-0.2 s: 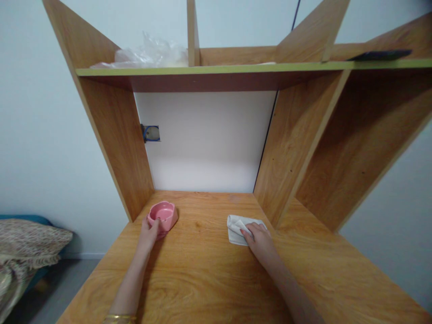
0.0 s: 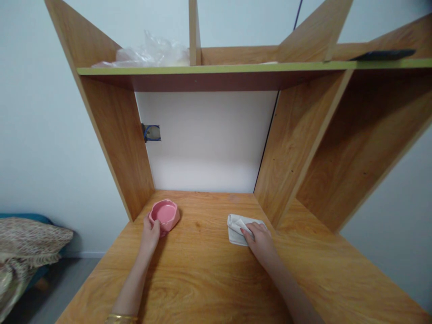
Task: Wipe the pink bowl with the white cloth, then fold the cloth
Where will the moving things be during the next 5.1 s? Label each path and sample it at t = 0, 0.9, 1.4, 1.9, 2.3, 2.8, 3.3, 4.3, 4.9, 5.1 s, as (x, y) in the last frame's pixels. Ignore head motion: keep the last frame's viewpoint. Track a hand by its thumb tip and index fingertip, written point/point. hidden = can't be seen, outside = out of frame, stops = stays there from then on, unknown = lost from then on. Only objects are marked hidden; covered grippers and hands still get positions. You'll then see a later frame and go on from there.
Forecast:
pink bowl: (165, 216) (213, 237) (211, 237) (215, 238) (217, 239) (219, 234) (217, 233) (215, 238) (217, 238) (218, 233)
white cloth: (243, 229) (230, 224) (231, 232) (234, 237) (234, 238) (235, 241) stops
left hand: (158, 219)/(152, 212) (203, 237)/(197, 219) (211, 243)/(208, 220) (216, 252)/(212, 222) (218, 253)/(214, 222) (228, 263)/(212, 226) (221, 256)/(210, 223) (215, 254)/(208, 223) (221, 254)/(207, 223) (219, 249)/(204, 221)
right hand: (244, 229)/(243, 234) (234, 233)/(228, 232) (228, 235)/(230, 236) (228, 236)/(239, 218) (231, 237)/(235, 220) (234, 234)/(241, 218) (230, 233)/(239, 215) (227, 237)/(237, 218) (232, 235)/(237, 217) (234, 233)/(241, 217)

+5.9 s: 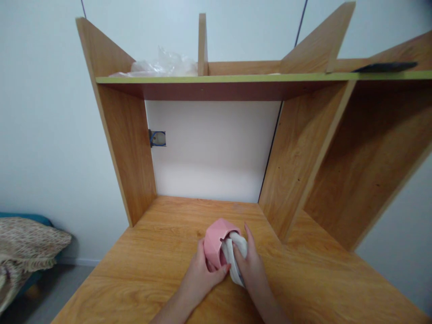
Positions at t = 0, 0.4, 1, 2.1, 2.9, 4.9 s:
left hand: (228, 265)/(215, 242) (225, 263)/(214, 243) (222, 263)/(215, 243) (227, 269)/(209, 232) stops

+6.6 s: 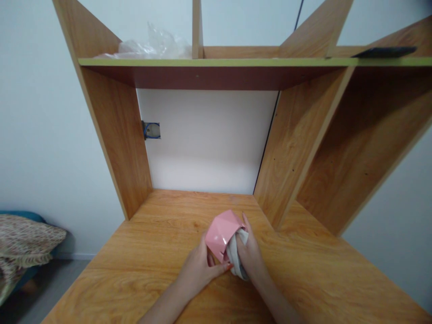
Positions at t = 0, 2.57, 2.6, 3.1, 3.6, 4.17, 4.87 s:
pink bowl: (222, 234) (215, 233) (215, 233) (217, 236) (220, 234) (219, 233) (211, 232)
left hand: (230, 267)/(217, 235) (219, 251)/(209, 239) (219, 251)/(209, 239) (218, 256)/(211, 245) (218, 253)/(210, 231) (226, 260)/(211, 229) (214, 243)/(204, 234)
right hand: (236, 231)/(244, 214) (229, 237)/(240, 216) (229, 237)/(240, 217) (233, 234)/(242, 216) (238, 234)/(247, 216) (235, 232)/(251, 215) (234, 231)/(250, 213)

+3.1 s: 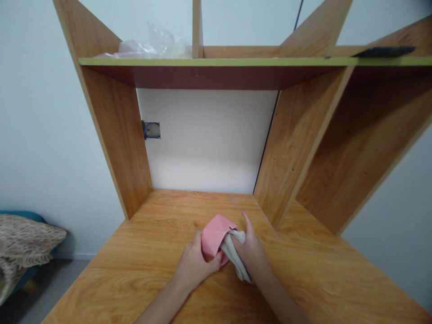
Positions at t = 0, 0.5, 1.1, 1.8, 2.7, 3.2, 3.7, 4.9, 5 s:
pink bowl: (217, 235) (220, 233) (219, 232) (210, 231) (196, 224) (193, 220) (205, 222) (257, 222) (257, 222)
white cloth: (235, 253) (234, 254) (235, 253) (235, 252) (229, 253) (226, 260) (216, 280) stops
left hand: (218, 254)/(211, 243) (218, 251)/(210, 229) (226, 258)/(211, 228) (214, 242)/(204, 233) (193, 224)/(194, 234) (191, 221)/(191, 229) (207, 229)/(200, 227) (204, 231)/(210, 241) (204, 230)/(209, 241)
right hand: (233, 233)/(242, 215) (237, 233)/(247, 215) (234, 231)/(250, 214) (234, 230)/(250, 212) (235, 230)/(232, 223) (242, 240)/(231, 229) (230, 238)/(227, 223) (270, 225)/(269, 216) (270, 224)/(269, 217)

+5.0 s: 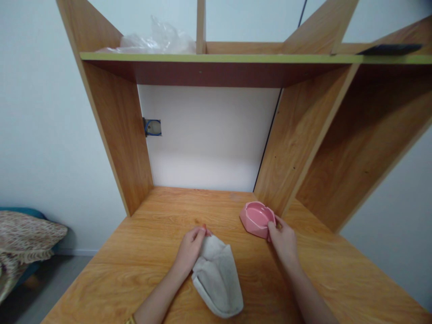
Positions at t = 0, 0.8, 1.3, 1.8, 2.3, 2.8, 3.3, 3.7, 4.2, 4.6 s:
white cloth: (218, 275) (218, 274) (217, 278) (215, 256) (216, 254) (212, 250) (213, 251) (213, 253) stops
left hand: (206, 228)/(211, 238) (202, 237)/(202, 235) (200, 243)/(199, 242) (191, 240)/(190, 241) (199, 243)/(202, 240) (193, 228)/(192, 232) (200, 228)/(199, 232) (197, 235)/(199, 230) (194, 238)/(199, 234) (190, 258)/(195, 256)
right hand: (270, 222)/(269, 215) (233, 232)/(228, 229) (228, 262)/(218, 259) (237, 241)/(234, 240) (237, 242)/(234, 241) (234, 240)/(232, 240) (232, 241)/(230, 241) (233, 242)/(231, 240) (232, 241)/(232, 237) (233, 244)/(235, 239)

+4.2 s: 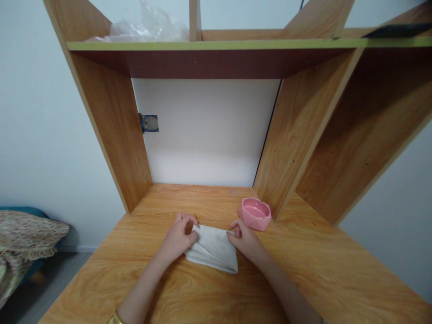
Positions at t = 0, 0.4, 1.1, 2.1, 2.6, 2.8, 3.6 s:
white cloth: (213, 248) (214, 249) (255, 253) (268, 245) stops
left hand: (193, 233)/(197, 229) (189, 253)/(194, 251) (192, 238)/(196, 236) (199, 236)/(204, 227) (206, 237)/(204, 224) (206, 235)/(202, 223) (213, 241)/(204, 225)
right hand: (231, 235)/(231, 231) (232, 238)/(233, 233) (276, 242)/(276, 234) (231, 225)/(227, 220) (209, 252)/(206, 230) (208, 256)/(205, 233) (209, 256)/(207, 233)

